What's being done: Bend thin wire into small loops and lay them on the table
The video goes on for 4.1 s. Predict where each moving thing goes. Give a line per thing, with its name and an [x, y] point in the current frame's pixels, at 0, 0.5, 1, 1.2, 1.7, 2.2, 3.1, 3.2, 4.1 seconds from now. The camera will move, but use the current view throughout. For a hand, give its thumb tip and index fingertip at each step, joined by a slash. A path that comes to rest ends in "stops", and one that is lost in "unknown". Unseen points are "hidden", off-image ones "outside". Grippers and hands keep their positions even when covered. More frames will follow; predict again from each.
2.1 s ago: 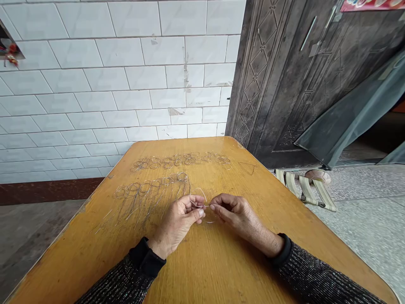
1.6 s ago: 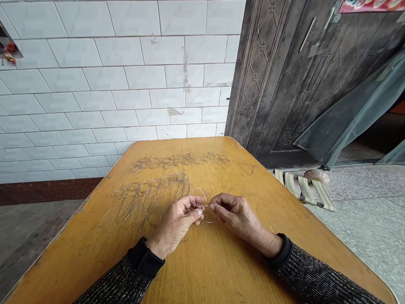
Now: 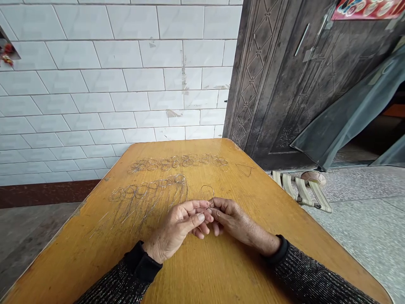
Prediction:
thin metal wire: [210, 201] [206, 206] [208, 225] [207, 219] [201, 225] [195, 225] [204, 215] [203, 214] [202, 206]
left hand: [206, 214]/[210, 208] [200, 205]/[201, 203] [201, 209]/[202, 206] [199, 205]/[200, 205] [190, 197]/[189, 199] [185, 196]/[186, 197] [205, 214]/[207, 206] [208, 218]/[208, 210] [191, 200]/[187, 200]
right hand: [206, 209]/[208, 220] [207, 217]/[206, 224] [205, 234]/[203, 240] [206, 213]/[201, 229] [210, 203]/[212, 215] [201, 234]/[218, 230] [202, 227]/[210, 232] [202, 228]/[207, 234] [216, 192]/[213, 206]

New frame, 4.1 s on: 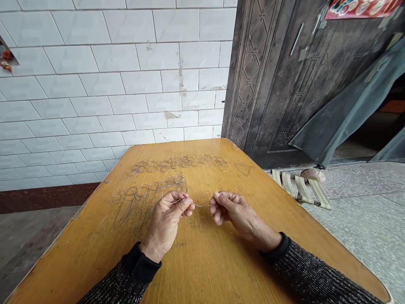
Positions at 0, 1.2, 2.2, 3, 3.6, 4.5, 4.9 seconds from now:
thin metal wire: [201, 206] [190, 209] [200, 195] [203, 225] [205, 237] [202, 236] [200, 236]
left hand: [190, 201]/[186, 201] [183, 195]/[180, 194] [183, 194]/[179, 194] [200, 209]/[200, 211] [213, 226]/[209, 234] [214, 231]/[212, 236] [212, 232]/[210, 235]
right hand: [214, 192]/[212, 206] [211, 210]/[203, 217] [219, 194]/[218, 203] [213, 198]/[210, 207] [211, 200]/[211, 210] [209, 205]/[214, 214] [208, 207]/[214, 216]

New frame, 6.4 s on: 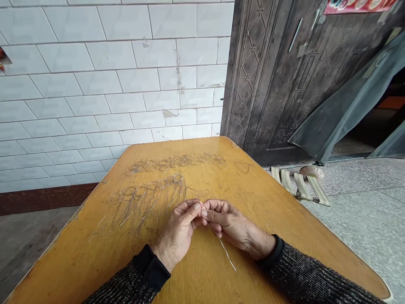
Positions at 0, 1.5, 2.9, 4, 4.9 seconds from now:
left hand: [202, 206]/[202, 208] [192, 201]/[189, 214] [199, 205]/[201, 207] [192, 200]/[189, 196] [193, 201]/[189, 201]
right hand: [201, 211]/[204, 220] [202, 224]/[200, 230] [204, 211]/[201, 225] [202, 217]/[196, 228] [202, 219]/[197, 230]

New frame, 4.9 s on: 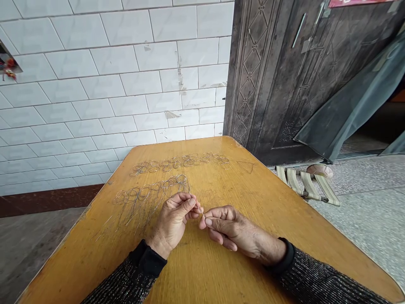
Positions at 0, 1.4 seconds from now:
thin metal wire: [202, 215] [202, 183]
left hand: [196, 201]/[193, 201] [212, 229]/[223, 235]
right hand: [205, 219]/[200, 230] [210, 202]/[207, 209]

